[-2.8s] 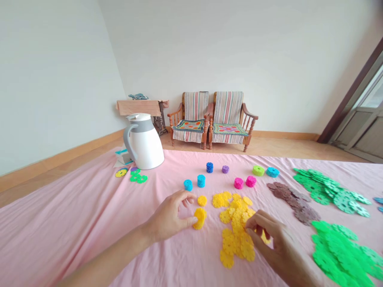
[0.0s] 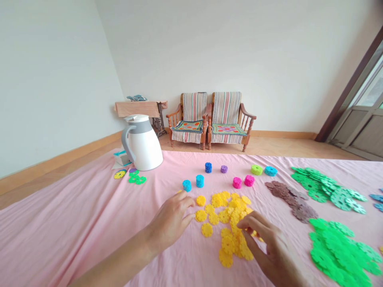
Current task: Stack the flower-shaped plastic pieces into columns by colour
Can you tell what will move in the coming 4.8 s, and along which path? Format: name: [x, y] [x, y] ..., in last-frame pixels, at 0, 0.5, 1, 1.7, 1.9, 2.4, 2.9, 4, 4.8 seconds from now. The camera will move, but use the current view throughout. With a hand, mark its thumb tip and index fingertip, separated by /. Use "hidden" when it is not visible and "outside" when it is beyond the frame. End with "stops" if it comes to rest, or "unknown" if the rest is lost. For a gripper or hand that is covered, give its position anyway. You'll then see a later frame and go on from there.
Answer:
yellow flower piece: [200, 215] [200, 215] [200, 215] [200, 215] [200, 215] [200, 215] [201, 214] [200, 215] [181, 188]
left hand: [191, 214]/[195, 214] [181, 201]/[184, 190] [183, 199]/[184, 193] [177, 202]/[180, 189] [177, 200]/[181, 189] [184, 207]/[186, 207] [203, 221]/[204, 218] [198, 218]/[201, 212] [180, 192]/[182, 187]

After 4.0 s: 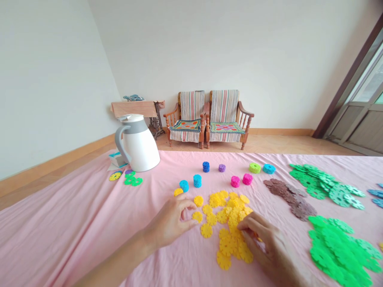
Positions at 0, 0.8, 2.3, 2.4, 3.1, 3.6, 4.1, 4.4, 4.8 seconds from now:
yellow flower piece: [206, 230] [206, 230] [179, 188] [177, 188] hidden hidden hidden hidden hidden
yellow flower piece: [197, 217] [178, 189] hidden hidden hidden hidden hidden hidden hidden
yellow flower piece: [211, 219] [211, 219] [211, 219] [211, 219] [211, 219] [212, 223] [195, 204] [177, 189] [178, 190]
left hand: [196, 219]/[199, 213] [177, 193]/[178, 187] [179, 193]/[181, 187] [177, 191]/[179, 185] [192, 206]/[198, 205] [213, 229]/[216, 229] [192, 209]/[195, 203] [177, 193]/[178, 188] [178, 193]/[178, 189]

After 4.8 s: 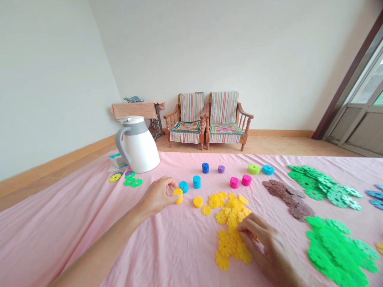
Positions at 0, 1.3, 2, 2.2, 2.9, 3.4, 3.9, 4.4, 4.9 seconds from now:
yellow flower piece: [206, 210] [179, 191] [178, 191] hidden hidden hidden hidden hidden hidden
left hand: [178, 194]/[178, 190] [179, 197]/[180, 191] [179, 192]/[179, 188] [185, 195]/[188, 196] [196, 206]/[204, 189] [198, 209]/[204, 192] [192, 233]/[201, 233] [193, 230]/[198, 234] [194, 230]/[198, 236]
right hand: [243, 232]/[240, 240] [243, 233]/[239, 241] [243, 233]/[240, 241] [244, 233]/[241, 241] [243, 234]/[240, 241] [243, 241]/[234, 228] [252, 228]/[249, 216] [253, 230]/[250, 222] [252, 231]/[248, 222]

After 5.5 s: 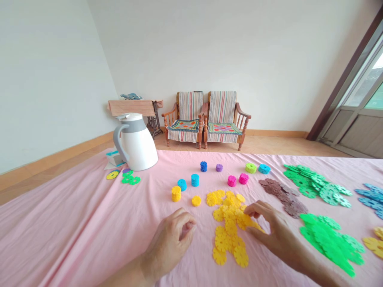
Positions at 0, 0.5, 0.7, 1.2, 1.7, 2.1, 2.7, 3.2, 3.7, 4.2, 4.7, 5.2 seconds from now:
yellow flower piece: [211, 202] [205, 200] [196, 199] [196, 199] hidden hidden hidden hidden hidden hidden hidden hidden
yellow flower piece: hidden hidden hidden hidden [210, 202] [211, 202] [196, 199] [195, 200] [195, 200] hidden hidden hidden
yellow flower piece: hidden hidden hidden hidden hidden hidden hidden hidden hidden [210, 201] [209, 198] [195, 199]
left hand: [191, 227]/[196, 232] [181, 212]/[183, 217] [182, 214]/[184, 218] [182, 217]/[186, 220] [183, 217]/[187, 220] [184, 218]/[187, 221] [182, 221]/[189, 209] [183, 224]/[191, 197] [184, 225]/[192, 196] [184, 218]/[189, 217] stops
right hand: [249, 225]/[247, 219] [207, 206]/[205, 200] [199, 203]/[197, 197] [198, 204]/[196, 199] [218, 198]/[213, 195] [217, 205]/[207, 202] [202, 203]/[196, 199] [207, 202]/[199, 196] [205, 205]/[196, 198] [221, 204]/[209, 201] [216, 203]/[207, 198] [201, 203]/[195, 199]

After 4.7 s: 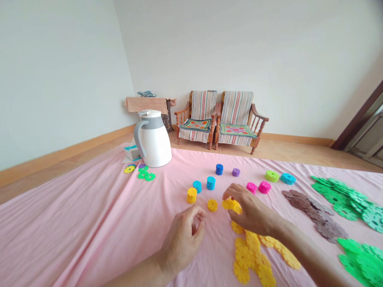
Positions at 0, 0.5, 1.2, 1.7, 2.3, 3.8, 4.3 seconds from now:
yellow flower piece: [227, 204] [213, 203] [212, 204] hidden hidden hidden hidden
yellow flower piece: hidden hidden [231, 203] [220, 200] [212, 202] hidden hidden
left hand: [202, 222]/[206, 222] [201, 223]/[207, 222] [201, 223]/[208, 221] [201, 224]/[211, 215] [199, 226]/[211, 212] [201, 225]/[211, 216] [201, 225]/[211, 219]
right hand: [235, 211]/[225, 204] [219, 208]/[212, 203] [237, 207]/[228, 202] [225, 204]/[221, 198] [217, 209]/[212, 202] [219, 207]/[213, 202] [238, 190]/[231, 190]

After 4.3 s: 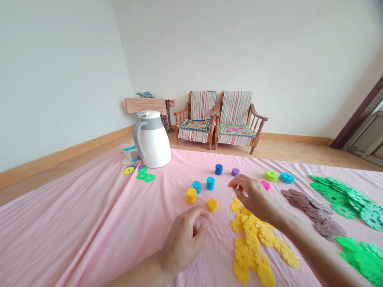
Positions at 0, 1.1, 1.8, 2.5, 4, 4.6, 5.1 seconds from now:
right hand: [238, 190]/[230, 190] [241, 204]/[237, 200] [240, 206]/[233, 201] [246, 199]/[243, 201] [252, 190]/[244, 186] [251, 190]/[246, 188] [258, 198]/[257, 200]

